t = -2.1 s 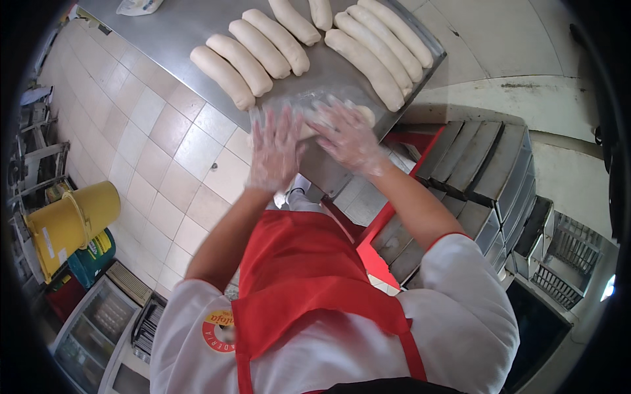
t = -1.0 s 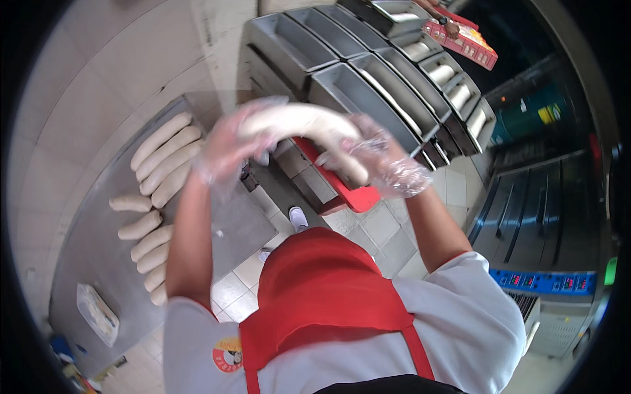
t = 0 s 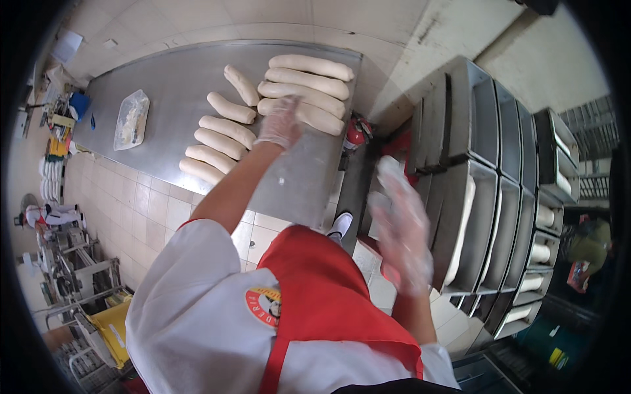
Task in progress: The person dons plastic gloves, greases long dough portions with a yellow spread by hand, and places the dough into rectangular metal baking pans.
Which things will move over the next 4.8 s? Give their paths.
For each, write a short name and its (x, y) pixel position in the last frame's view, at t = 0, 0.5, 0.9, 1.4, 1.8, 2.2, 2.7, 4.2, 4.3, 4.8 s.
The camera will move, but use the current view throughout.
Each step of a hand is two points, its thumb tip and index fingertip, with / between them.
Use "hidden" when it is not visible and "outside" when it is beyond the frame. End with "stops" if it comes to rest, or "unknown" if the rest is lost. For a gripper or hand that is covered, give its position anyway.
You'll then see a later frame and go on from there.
long dough log: (302, 113) (313, 132) (284, 189) (282, 182) (301, 170) (399, 139) (537, 150) hidden hidden hidden
long dough log: (303, 95) (303, 95) (303, 95) (303, 95) (303, 95) (303, 95) hidden (283, 153) (283, 177) (290, 167)
left hand: (299, 116)/(302, 98) (296, 152)/(292, 134) (283, 191)/(264, 172) (270, 213)/(252, 196) (290, 207)/(277, 181) (328, 116)/(344, 121) (535, 120)/(545, 120) (264, 189)/(252, 169) (274, 205)/(261, 186) (294, 194)/(279, 171)
right hand: (383, 206)/(391, 169) (339, 117)/(339, 109) (289, 182)/(279, 163) (292, 156)/(295, 140) (309, 175)/(304, 153) (440, 154)/(411, 144) (535, 169)/(543, 171) (327, 154)/(310, 136) (318, 171)/(300, 161) (306, 175)/(295, 164)

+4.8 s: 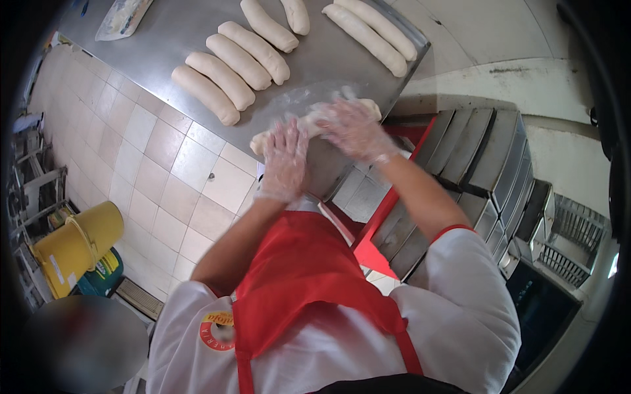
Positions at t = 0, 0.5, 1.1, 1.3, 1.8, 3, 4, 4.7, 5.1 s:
long dough log: (314, 123) (307, 124) (527, 182) (550, 197) (508, 176) hidden hidden (506, 188) (506, 188)
long dough log: (368, 37) (368, 37) (368, 37) hidden hidden (306, 89) (313, 131) (476, 127) (481, 151)
left hand: (305, 154)/(298, 122) (280, 157)/(256, 128) (491, 146)/(487, 135) (537, 153)/(550, 159) (514, 152)/(514, 151) (265, 111)/(261, 110) (240, 162)/(241, 146) (480, 90)/(468, 69) (511, 136)/(511, 138)
right hand: (327, 138)/(317, 120) (344, 124)/(343, 92) (531, 219)/(508, 183) (542, 224)/(544, 214) (495, 200)/(504, 183) (367, 102)/(362, 75) (257, 169)/(248, 140) (515, 181)/(493, 158) (476, 195)/(480, 185)

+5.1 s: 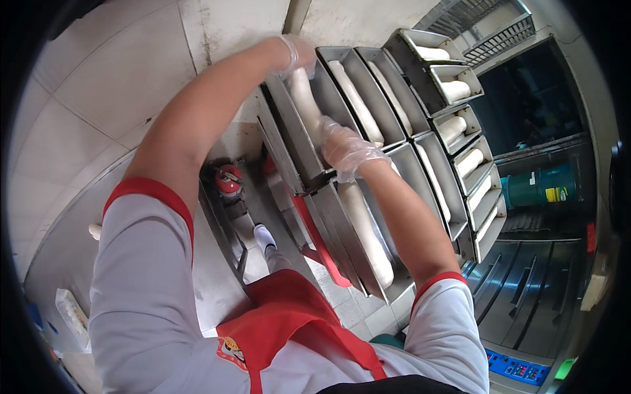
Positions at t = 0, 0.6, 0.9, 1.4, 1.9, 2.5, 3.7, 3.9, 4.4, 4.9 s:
long dough log: (136, 186) (138, 181) (134, 186) (189, 296) (189, 284) (197, 278) (198, 283) (213, 283) (315, 279) (293, 290)
left hand: (297, 70)/(301, 69) (142, 167)/(133, 147) (137, 196)/(130, 181) (199, 325)/(175, 317) (197, 293)/(172, 291) (207, 309)/(182, 306) (196, 306)/(182, 294) (184, 308)/(195, 296) (285, 303)/(284, 256) (259, 322)/(260, 286)
right hand: (340, 155)/(334, 140) (273, 175)/(243, 141) (219, 247)/(203, 207) (205, 272)/(182, 270) (187, 282)/(169, 275) (207, 271)/(182, 260) (211, 290)/(198, 273) (229, 312)/(220, 284) (363, 333)/(357, 289) (335, 331)/(322, 289)

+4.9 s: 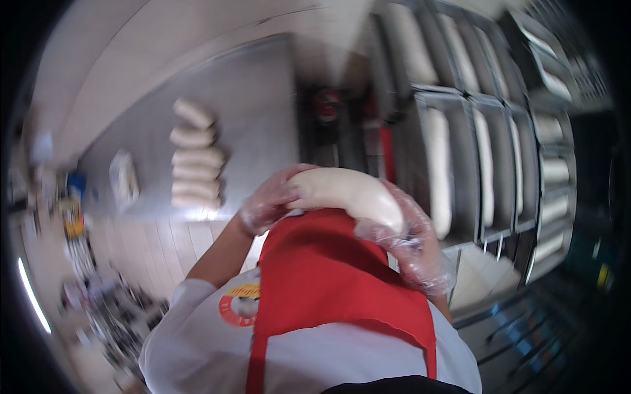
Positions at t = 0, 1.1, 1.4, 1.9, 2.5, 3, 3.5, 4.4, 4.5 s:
long dough log: (494, 63) (494, 63) (494, 63) (494, 63) (476, 57) (414, 25) (326, 36) (446, 28) (466, 39)
long dough log: (460, 53) (460, 53) (460, 53) (460, 53) (437, 54) (336, 31) (248, 68) (398, 31) (424, 36)
long dough log: (413, 44) (413, 44) (413, 44) (413, 44) (385, 49) (249, 48) (172, 109) (331, 33) (362, 34)
long dough log: (349, 190) (242, 138) stops
three-compartment metal loaf pan: (456, 51) (456, 51) (456, 51) (456, 51) (433, 52) (328, 40) (248, 72) (396, 31) (421, 35)
left hand: (300, 192)/(319, 171) (347, 174)/(351, 161) (407, 147)/(399, 147) (395, 45)/(378, 54) (369, 47)/(359, 48) (196, 74)/(193, 63) (132, 155)/(130, 141) (311, 39)/(307, 40) (340, 37)/(333, 38)
right hand: (371, 230)/(378, 185) (514, 249)/(513, 240) (525, 219)/(525, 214) (528, 119)/(531, 109) (490, 65)/(495, 64) (421, 25)/(422, 24) (350, 28)/(353, 30) (474, 43)/(483, 42) (486, 50)/(492, 49)

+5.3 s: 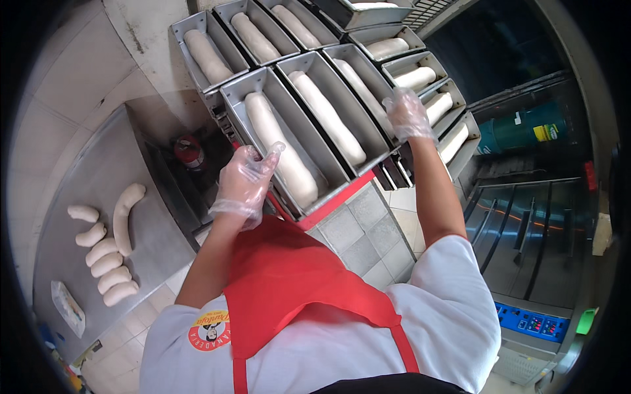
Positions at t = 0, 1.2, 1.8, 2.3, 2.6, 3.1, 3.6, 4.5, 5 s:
long dough log: (280, 150) (237, 189) hidden hidden hidden hidden hidden hidden hidden
long dough log: (122, 216) (122, 216) (122, 216) (122, 216) (124, 214) (61, 272) (108, 355) (102, 378) hidden
three-compartment metal loaf pan: (323, 120) (300, 127) (265, 168) stops
left hand: (266, 151)/(252, 157) (221, 214)/(207, 211) (242, 227)/(226, 180) (183, 299)/(180, 286) (168, 308)/(172, 310) (260, 364)/(263, 362) outside outside outside
right hand: (390, 100)/(397, 96) (389, 88)/(391, 67) (275, 238)/(247, 161) (114, 262)/(107, 255) (128, 211)/(112, 201) (66, 271)/(55, 257) (109, 350)/(102, 347) (101, 373)/(99, 371) (110, 377)/(108, 373)

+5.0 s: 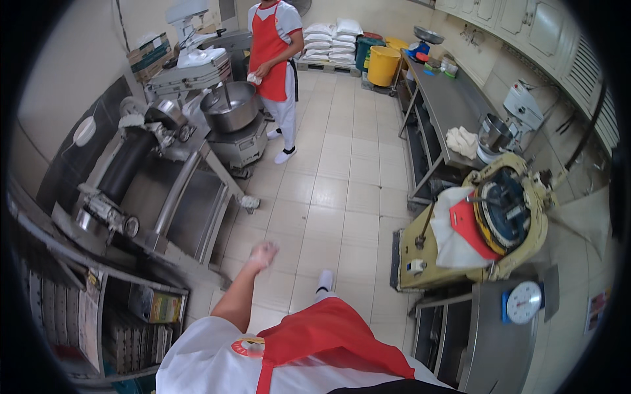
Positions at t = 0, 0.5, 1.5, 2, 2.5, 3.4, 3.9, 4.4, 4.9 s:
long dough log: (482, 308) (539, 112) (470, 131) (475, 123) hidden hidden hidden hidden hidden
left hand: (277, 249)/(273, 252) (278, 230)/(277, 234) (332, 166)/(326, 173) (394, 147)/(387, 156) (372, 274)/(366, 279) outside unknown
right hand: (382, 350)/(386, 348) (532, 114)/(545, 109) (462, 151)/(463, 141) (453, 175)/(463, 188) (426, 288)/(437, 310) unknown

